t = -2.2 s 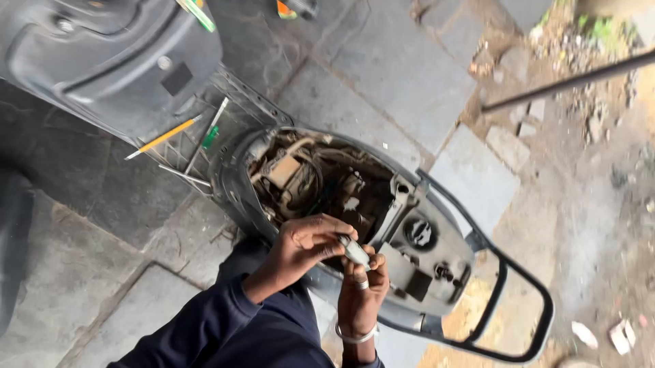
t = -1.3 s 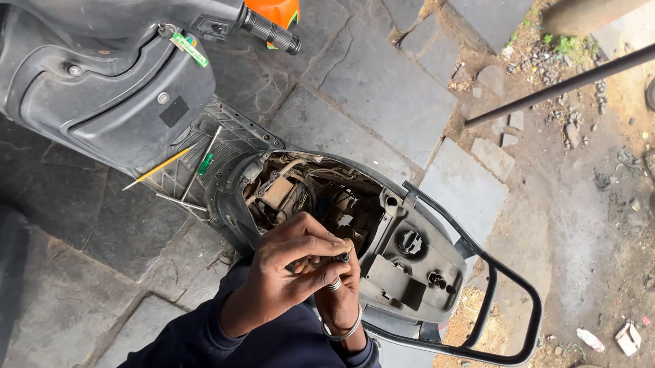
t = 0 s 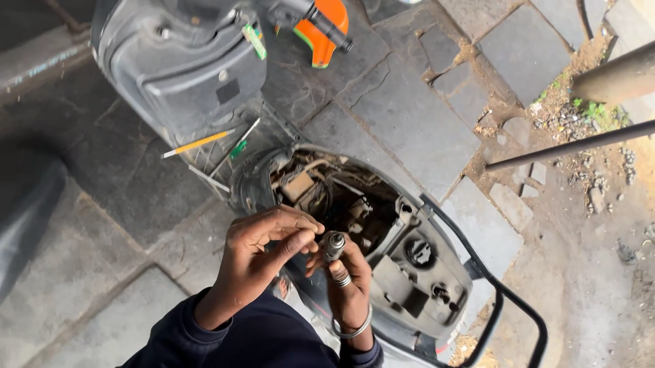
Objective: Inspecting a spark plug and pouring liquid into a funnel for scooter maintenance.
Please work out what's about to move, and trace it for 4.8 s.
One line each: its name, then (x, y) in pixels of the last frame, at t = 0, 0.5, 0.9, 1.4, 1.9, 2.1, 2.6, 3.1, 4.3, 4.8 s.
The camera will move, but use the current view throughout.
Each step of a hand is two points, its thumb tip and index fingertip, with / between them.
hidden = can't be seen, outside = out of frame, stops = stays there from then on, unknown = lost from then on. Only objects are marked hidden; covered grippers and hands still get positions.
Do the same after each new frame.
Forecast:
spark plug: (335, 245) (313, 295) (228, 294) outside outside outside outside outside outside outside
left hand: (306, 232)/(313, 225) (312, 329)/(316, 281) (221, 319)/(207, 290) outside outside outside outside outside outside outside
right hand: (336, 264)/(327, 239) (321, 313)/(303, 284) (252, 297)/(227, 289) (186, 217)/(183, 210) (149, 142)/(151, 144) (120, 102)/(124, 105) (65, 23)/(70, 28) outside outside outside

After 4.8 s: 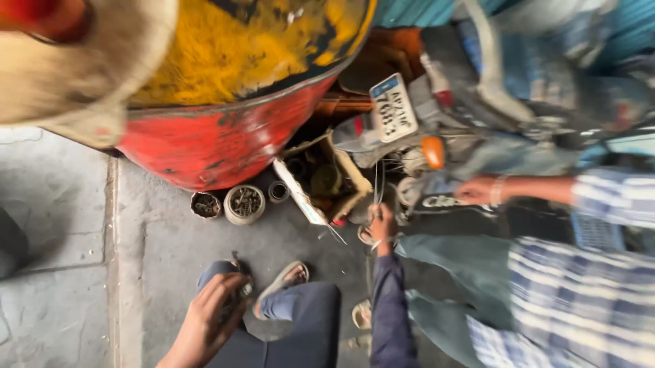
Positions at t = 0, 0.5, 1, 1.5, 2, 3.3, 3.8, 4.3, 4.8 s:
spark plug: (242, 292) outside outside outside outside outside outside outside outside
thin looped steel cable: (379, 189) (322, 349) outside outside outside outside outside outside outside
left hand: (247, 304)/(246, 278) outside/(304, 363) outside outside outside outside outside outside outside
right hand: (372, 223)/(369, 222) outside outside outside outside outside outside outside outside

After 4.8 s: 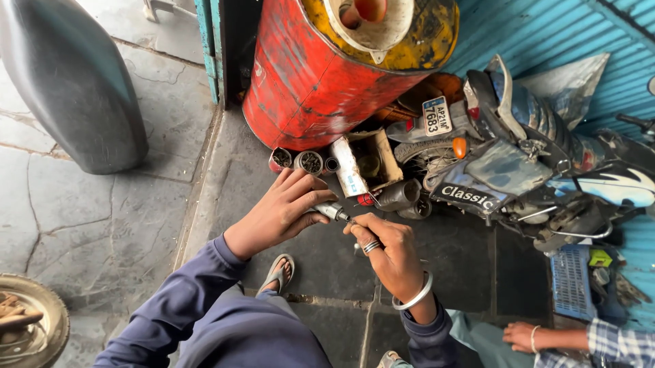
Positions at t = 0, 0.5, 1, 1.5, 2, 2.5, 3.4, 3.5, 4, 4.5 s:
spark plug: (333, 212) (329, 206) (320, 199) (350, 202) (402, 203) (436, 151) (491, 143) (499, 144) (513, 135) (514, 130)
thin looped steel cable: (358, 235) (352, 227) (427, 222) (441, 199) (446, 252) (490, 224) (531, 125) (534, 125) (524, 134) (577, 118)
left hand: (327, 224)/(335, 196) (322, 218)/(331, 191) (312, 211)/(321, 185) (341, 211)/(353, 189) (389, 206)/(404, 191) (418, 151)/(436, 138) (492, 154)/(487, 135) (497, 154)/(495, 135) (507, 145)/(509, 127) (499, 142)/(513, 120)
right hand: (355, 226)/(348, 226) (350, 218)/(346, 221) (345, 211)/(346, 203) (375, 211)/(371, 200) (416, 215)/(415, 210) (443, 168)/(441, 179) (516, 146)/(512, 144) (522, 146)/(518, 144) (526, 139)/(524, 135) (525, 134)/(527, 128)

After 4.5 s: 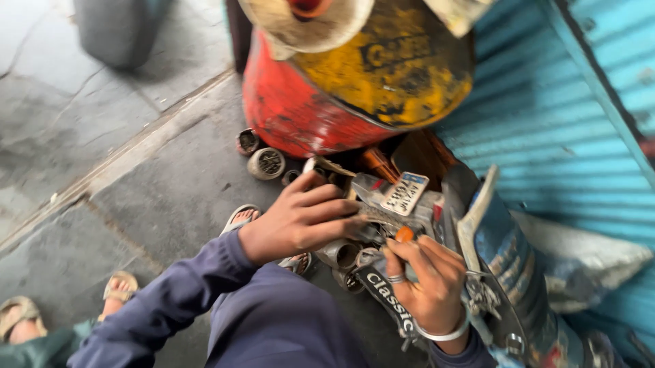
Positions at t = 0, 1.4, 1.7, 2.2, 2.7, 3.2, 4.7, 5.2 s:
spark plug: (364, 231) (325, 199) (348, 218) (356, 220) (356, 217) (357, 218) (344, 212) (339, 216)
thin looped steel cable: (455, 272) (433, 238) (375, 231) (376, 229) (378, 226) (374, 225) (361, 225) (473, 206)
left hand: (344, 234)/(366, 217) (322, 205)/(325, 191) (342, 225)/(345, 204) (336, 223)/(352, 204) (337, 217)/(354, 196) (342, 225)/(362, 203) (325, 212)/(347, 197) (331, 230)/(345, 210)
right hand: (386, 249)/(392, 241) (427, 239)/(420, 233) (380, 234)/(380, 230) (381, 231)/(383, 228) (384, 229)/(388, 222) (382, 230)/(382, 221) (374, 225)/(368, 219) (378, 230)/(368, 214)

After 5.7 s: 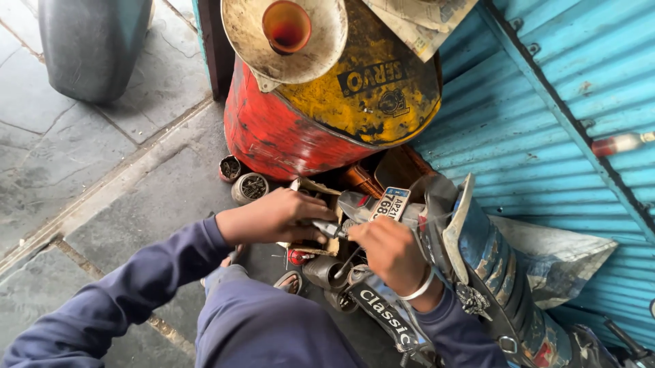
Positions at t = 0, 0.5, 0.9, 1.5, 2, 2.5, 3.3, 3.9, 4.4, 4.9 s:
spark plug: (330, 229) (341, 224) (336, 221) (333, 216) (315, 242) (309, 205) (282, 203) (243, 228) (240, 231) (244, 219)
thin looped steel cable: (430, 210) (355, 225) (474, 228) (471, 239) (443, 198) (438, 93) (339, 131) (337, 114) stops
left hand: (320, 242)/(335, 221) (315, 222)/(340, 205) (326, 230)/(340, 207) (326, 227)/(335, 204) (310, 254)/(316, 240) (313, 218)/(313, 191) (289, 218)/(286, 194) (251, 238)/(249, 219) (247, 235)/(244, 225) (253, 223)/(247, 212)
right hand: (366, 236)/(352, 225) (361, 236)/(351, 233) (371, 232)/(362, 218) (375, 226)/(363, 212) (440, 187)/(426, 178) (432, 95)/(430, 83) (346, 139)/(338, 126) (337, 217)/(339, 215) (306, 214)/(311, 210) (312, 205)/(318, 203)

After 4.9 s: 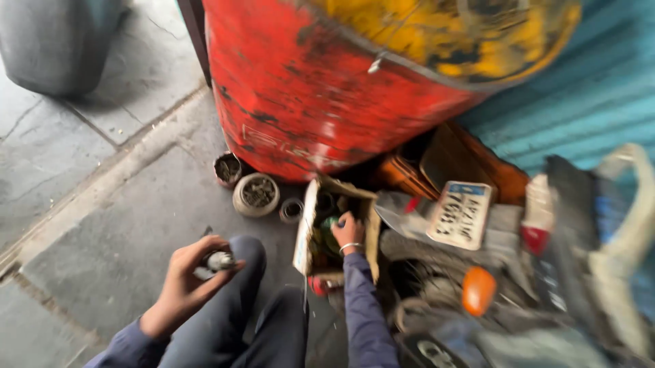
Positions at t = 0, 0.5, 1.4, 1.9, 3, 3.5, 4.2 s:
spark plug: (218, 262) (384, 288) (495, 281) (459, 164) (427, 59) (397, 66) (360, 92)
green plastic bottle with blue cap: (331, 229) (455, 280) (490, 254) (646, 68) outside (496, 107) (512, 91)
left hand: (235, 267)/(224, 250) (390, 314)/(434, 212) (496, 294)/(553, 222) (483, 192)/(457, 139) (445, 93)/(434, 31) (418, 92)/(411, 36) (382, 118)/(370, 68)
right hand: (334, 223)/(341, 220) (501, 257)/(489, 242) (508, 240)/(467, 232) outside/(627, 47) outside (521, 97)/(496, 100) (528, 106)/(508, 98)

